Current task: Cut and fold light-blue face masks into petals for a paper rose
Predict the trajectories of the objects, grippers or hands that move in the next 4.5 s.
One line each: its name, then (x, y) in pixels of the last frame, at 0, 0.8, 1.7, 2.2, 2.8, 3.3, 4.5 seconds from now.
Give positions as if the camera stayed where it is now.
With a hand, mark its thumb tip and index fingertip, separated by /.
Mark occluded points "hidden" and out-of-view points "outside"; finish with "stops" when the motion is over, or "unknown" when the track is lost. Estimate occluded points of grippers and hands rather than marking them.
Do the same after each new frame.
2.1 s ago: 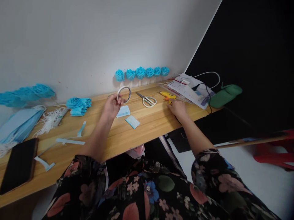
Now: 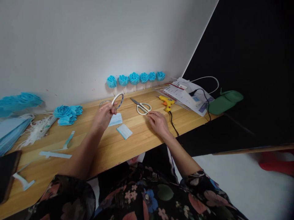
thin white tape roll: (118, 101) (112, 100) (103, 106) stops
white printed paper sheet: (178, 92) (178, 92) (175, 90) (175, 89) (175, 91) (175, 90) (177, 86)
left hand: (113, 104)/(116, 105) (103, 98)/(110, 102) (94, 106)/(100, 109) stops
right hand: (150, 118)/(146, 116) (148, 119)/(144, 117) (176, 97)/(174, 93) (179, 93)/(176, 91) (173, 97)/(173, 97) (175, 96)/(176, 96) (176, 93)/(178, 93)

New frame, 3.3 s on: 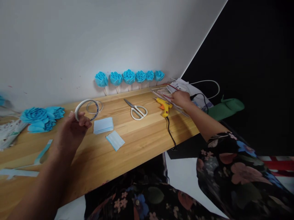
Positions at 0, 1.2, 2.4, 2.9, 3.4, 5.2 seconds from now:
right hand: (172, 98)/(173, 99) (174, 96)/(176, 95) (171, 97)/(169, 97) (170, 87)/(164, 85) (163, 87)/(164, 86) (169, 96)/(165, 94)

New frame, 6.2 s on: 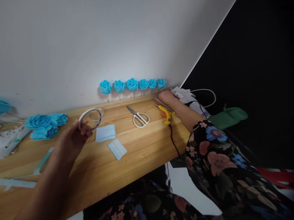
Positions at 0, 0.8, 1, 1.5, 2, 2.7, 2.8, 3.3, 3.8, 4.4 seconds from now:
thin white tape roll: (90, 120) (91, 120) (90, 120) (93, 121) (92, 130) (84, 139) (85, 139) (89, 138) (92, 136) (99, 125)
white printed paper sheet: (181, 96) (183, 97) (183, 97) (177, 105) stops
left hand: (81, 122)/(84, 125) (80, 121)/(86, 124) (80, 121)/(86, 123) (81, 121)/(87, 123) (81, 127)/(89, 131) (72, 139)/(73, 144) (75, 138)/(75, 143) (80, 137)/(81, 142) (83, 137)/(86, 140) (90, 128)/(93, 130)

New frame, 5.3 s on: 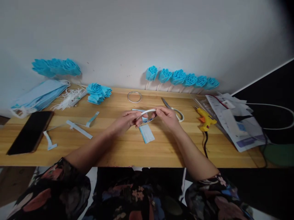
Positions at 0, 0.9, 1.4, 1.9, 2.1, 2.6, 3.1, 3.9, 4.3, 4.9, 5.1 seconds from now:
thin white tape roll: (147, 116) (145, 118) (144, 116) (134, 101) (133, 101) (133, 102) (132, 101) (137, 104) (140, 106) (144, 108) (144, 108)
white-handled scissors: (171, 110) (171, 110) (171, 110) (170, 111) (171, 110) (165, 108) (156, 115) (151, 121) stops
left hand: (141, 112)/(147, 118) (141, 116)/(142, 120) (138, 108)/(140, 118) (124, 92)/(130, 105) (124, 92)/(130, 105) (125, 94)/(133, 104) (126, 95)/(136, 100) (132, 103)/(139, 108) unknown
right hand: (155, 110)/(149, 111) (153, 113)/(149, 116) (156, 110)/(151, 109) (171, 113)/(171, 109) (171, 113)/(172, 109) (175, 103)/(158, 105) (167, 114)/(146, 113) (158, 121)/(140, 122) (159, 121)/(139, 120) stops

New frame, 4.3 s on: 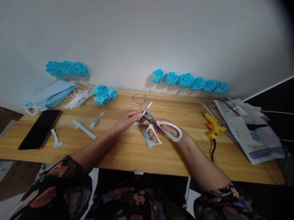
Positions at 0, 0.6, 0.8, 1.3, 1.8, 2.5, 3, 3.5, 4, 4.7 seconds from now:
thin white tape roll: (145, 109) (149, 111) (149, 112) (149, 111) (149, 111) (145, 108) (140, 105) (148, 111) (148, 111) (140, 106)
right hand: (163, 126)/(143, 123) (166, 125)/(145, 125) (165, 125)/(145, 125) (164, 127)/(145, 125) (163, 127)/(145, 125) (167, 130)/(145, 126) (163, 127)/(146, 124) (161, 128)/(145, 125) (161, 125)/(145, 124) (165, 123)/(149, 120)

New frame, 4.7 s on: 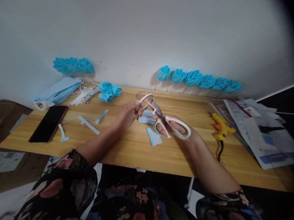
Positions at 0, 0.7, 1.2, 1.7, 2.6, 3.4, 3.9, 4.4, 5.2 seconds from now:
thin white tape roll: (145, 104) (150, 107) (152, 110) (153, 109) (147, 104) (152, 108) (152, 108) (153, 108) (148, 105)
left hand: (139, 100)/(143, 107) (143, 107)/(144, 116) (147, 114)/(148, 120) (146, 111)/(148, 119) (140, 101)/(141, 111) (143, 108)/(146, 115) (146, 112)/(147, 117) (147, 109)/(150, 115) (141, 103)/(141, 113)
right hand: (171, 122)/(154, 119) (166, 126)/(151, 124) (167, 125)/(151, 124) (168, 122)/(151, 123) (168, 122)/(153, 119) (165, 126)/(151, 124) (166, 125)/(151, 124) (166, 121)/(151, 123) (172, 121)/(155, 119)

